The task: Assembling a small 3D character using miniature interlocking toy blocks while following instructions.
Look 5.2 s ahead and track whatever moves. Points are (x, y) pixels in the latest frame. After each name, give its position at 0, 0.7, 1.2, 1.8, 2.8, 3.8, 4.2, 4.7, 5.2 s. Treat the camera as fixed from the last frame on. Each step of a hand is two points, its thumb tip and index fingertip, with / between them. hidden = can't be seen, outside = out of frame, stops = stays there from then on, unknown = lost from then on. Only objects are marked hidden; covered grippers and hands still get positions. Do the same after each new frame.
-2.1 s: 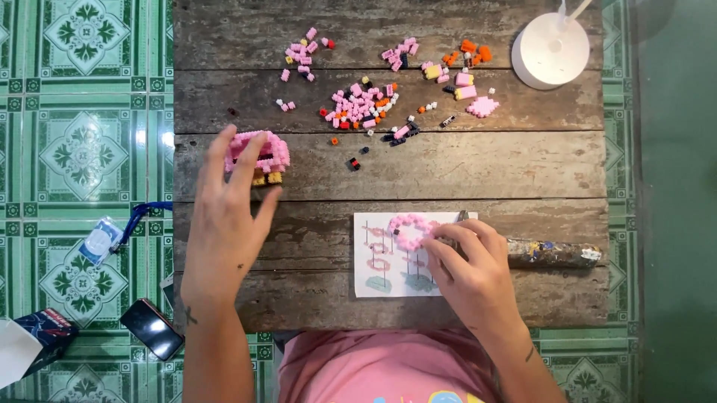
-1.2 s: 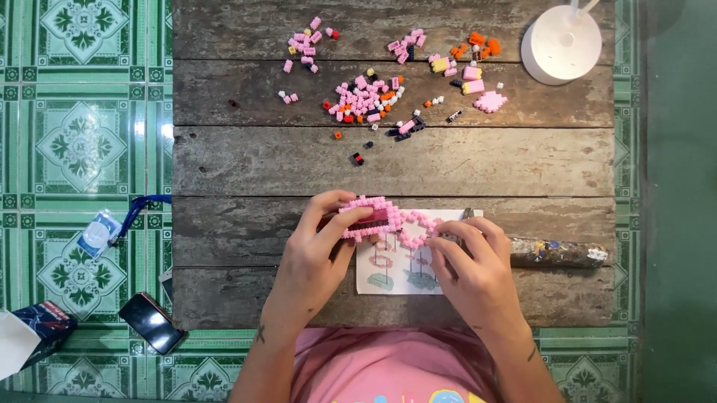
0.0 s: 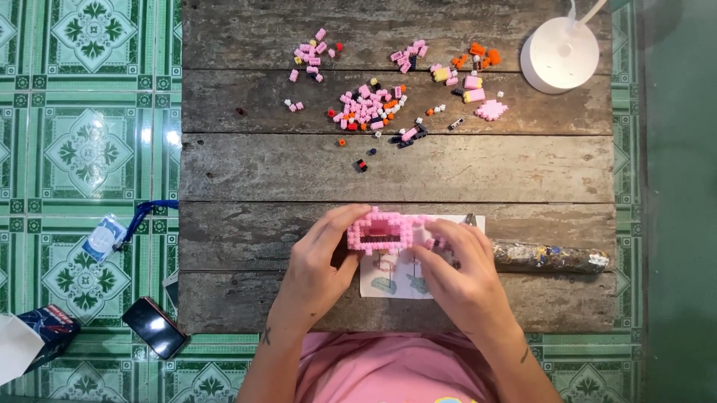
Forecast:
pink block figure body with yellow feet: (380, 232) (382, 231) (383, 231) (385, 233) (387, 235) (379, 240) (378, 243) (388, 244) (390, 245)
pink block ring (head layer): (429, 233) (393, 234) (390, 233) (390, 235) (390, 236) (379, 263) (379, 266) (390, 268) (393, 268)
left hand: (350, 250)/(366, 208) (368, 254)/(378, 206) (371, 244)/(377, 212) (369, 241)/(378, 214) (370, 236)/(378, 209) (392, 270)/(387, 244) (394, 282)/(385, 236) (399, 283)/(385, 250) (401, 292)/(390, 233)
right hand: (420, 257)/(418, 246) (400, 255)/(398, 252) (396, 255)/(397, 245) (413, 251)/(404, 247) (411, 252)/(403, 248) (405, 283)/(404, 283) (404, 282)/(411, 272) (409, 272)/(411, 246) (402, 281)/(410, 240)

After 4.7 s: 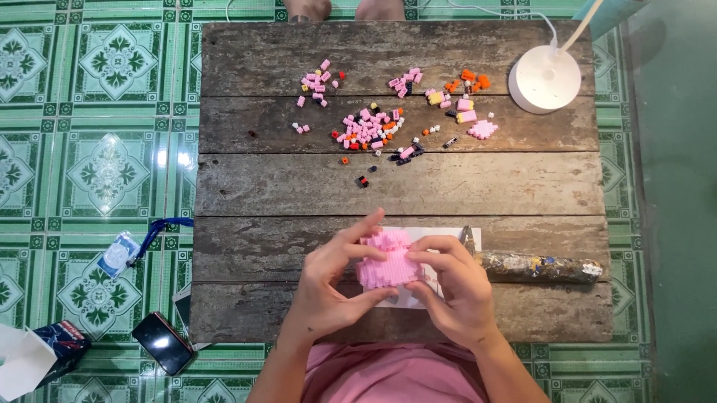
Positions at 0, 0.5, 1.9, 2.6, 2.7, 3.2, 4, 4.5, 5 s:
pink block figure body with yellow feet: (388, 253) (389, 255) (384, 297) (390, 298) (389, 297) (388, 300) (398, 302) (396, 293) (395, 291)
pink block ring (head layer): (390, 276) (392, 276) (383, 267) (391, 271) (390, 271) (388, 274) (398, 273) (401, 268) (401, 263)
left hand: (398, 290)/(385, 259) (399, 298)/(388, 243) (367, 269)/(383, 265) (400, 317)/(395, 264) (400, 320)/(395, 264) (401, 320)/(398, 267) (390, 320)/(389, 270) (391, 304)/(388, 242) (401, 309)/(393, 241)
right hand: (408, 280)/(409, 255) (401, 289)/(408, 250) (392, 303)/(403, 265) (400, 298)/(409, 257) (401, 300)/(409, 257) (400, 297)/(407, 258) (412, 301)/(421, 267) (417, 299)/(456, 267) (407, 298)/(428, 255)

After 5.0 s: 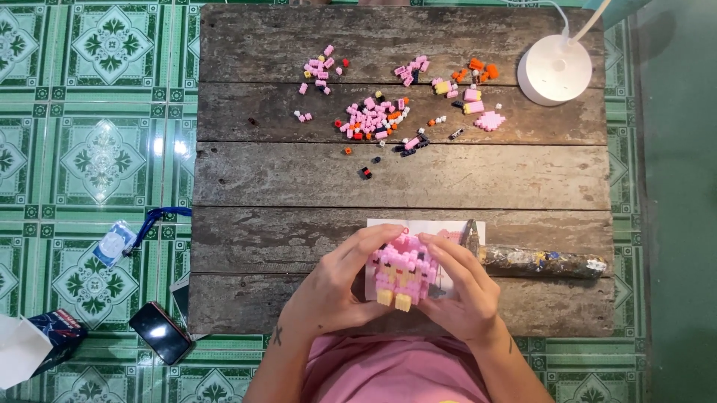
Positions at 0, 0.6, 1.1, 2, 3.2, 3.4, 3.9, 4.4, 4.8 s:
pink block figure body with yellow feet: (398, 284) (401, 280) (400, 277) (402, 285) (400, 281) (399, 273) (385, 264) (388, 244) (384, 247)
pink block ring (head layer): (404, 256) (405, 254) (405, 250) (403, 262) (401, 256) (396, 256) (388, 267) (376, 262) (379, 267)
left hand: (404, 303)/(397, 234) (393, 286)/(408, 245) (393, 281)/(406, 241) (397, 292)/(413, 253) (390, 286)/(407, 256) (390, 284)/(393, 264) (396, 281)/(401, 230) (390, 265)/(374, 250) (390, 271)/(383, 237)
right hand: (409, 292)/(432, 248) (403, 287)/(423, 252) (399, 282)/(420, 248) (428, 268)/(416, 253) (419, 267)/(420, 248) (416, 269)/(423, 246) (409, 269)/(410, 252) (396, 276)/(411, 246) (399, 274)/(408, 248)

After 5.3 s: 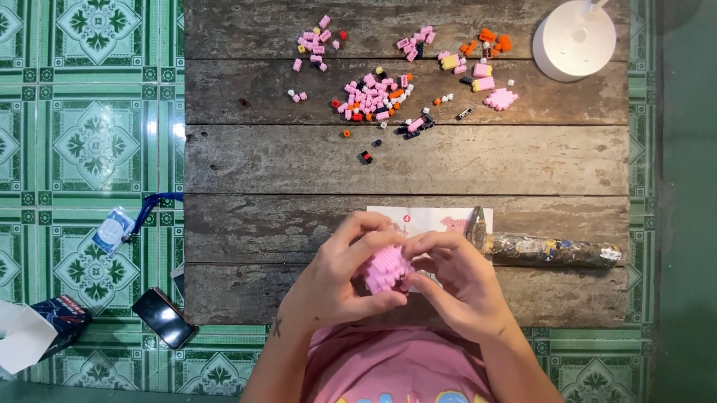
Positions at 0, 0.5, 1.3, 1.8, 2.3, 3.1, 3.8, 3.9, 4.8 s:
pink block figure body with yellow feet: (385, 265) (383, 276) (372, 266) (388, 255) (399, 252) stops
pink block ring (head layer): (390, 279) (393, 281) (412, 264) (427, 259) (412, 258) (406, 259) (408, 280) (407, 284) (406, 294)
left hand: (405, 300)/(404, 242) (392, 313)/(393, 263) (383, 298)/(381, 251) (388, 242)/(386, 215) (409, 277)/(408, 241) (405, 272)/(405, 247) (408, 294)/(404, 269) (404, 293)/(403, 274) (398, 305)/(403, 286)
right hand: (410, 278)/(415, 252) (408, 279)/(399, 264) (431, 269)/(422, 238) (441, 267)/(448, 225) (428, 265)/(419, 234) (421, 271)/(421, 236) (421, 288)/(418, 266) (418, 292)/(418, 275) (416, 297)/(414, 291)

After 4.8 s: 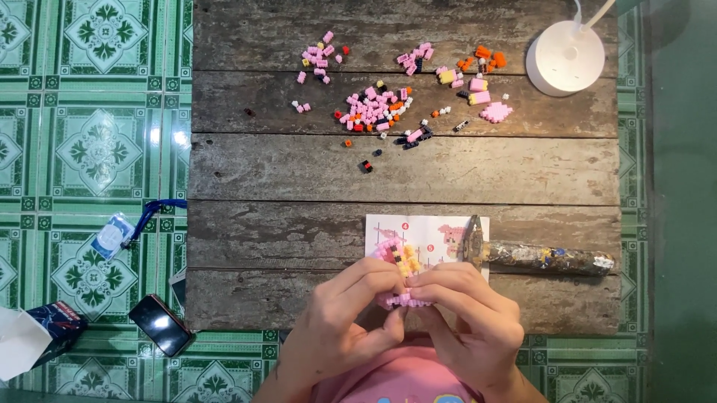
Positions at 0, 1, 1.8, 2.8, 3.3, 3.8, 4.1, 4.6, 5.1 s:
pink block ring (head layer): (406, 298) (412, 305) (412, 307) (413, 297) (418, 304) (416, 299) (417, 294) (415, 298) (412, 284)
left hand: (398, 309)/(403, 289) (406, 323)/(406, 296) (412, 332)/(409, 316) (410, 315)/(411, 301) (406, 321)/(408, 309) (404, 318)/(405, 306) (401, 315)/(401, 302) (398, 314)/(401, 301) (404, 299)/(392, 264)
right hand: (415, 301)/(414, 295) (422, 312)/(421, 302) (427, 321)/(428, 309) (428, 309)/(424, 301) (422, 322)/(441, 291) (432, 308)/(428, 296) (428, 306)/(424, 292) (425, 307)/(426, 293) (438, 303)/(426, 271)

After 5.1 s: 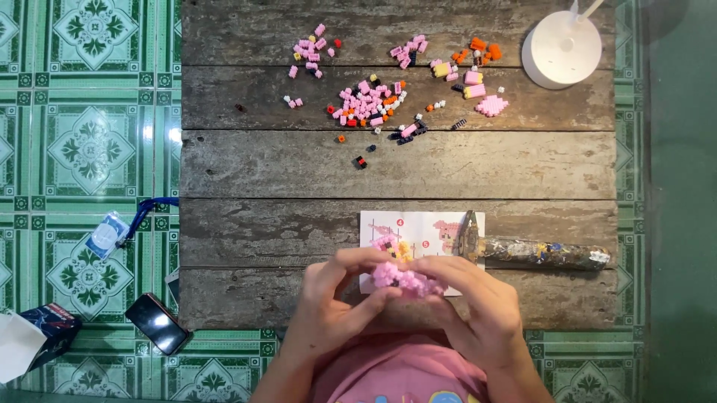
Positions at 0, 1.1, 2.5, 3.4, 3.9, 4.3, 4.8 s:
pink block figure body with yellow feet: (392, 250) (387, 284) (407, 291) (415, 284) (410, 279) (406, 248) (402, 251)
pink block ring (head layer): (406, 280) (444, 248) (420, 260) (415, 255) (412, 253) (407, 243) (402, 249)
left hand: (397, 295)/(385, 260) (389, 304)/(385, 260) (401, 282)/(393, 232) (400, 272)/(396, 235) (392, 267)/(392, 233) (383, 261)/(388, 229) (382, 269)/(384, 232)
right hand: (431, 298)/(420, 267) (436, 274)/(461, 227) (442, 278)/(436, 255) (447, 276)/(428, 253) (450, 273)/(425, 253) (436, 264)/(420, 247) (428, 269)/(414, 256)

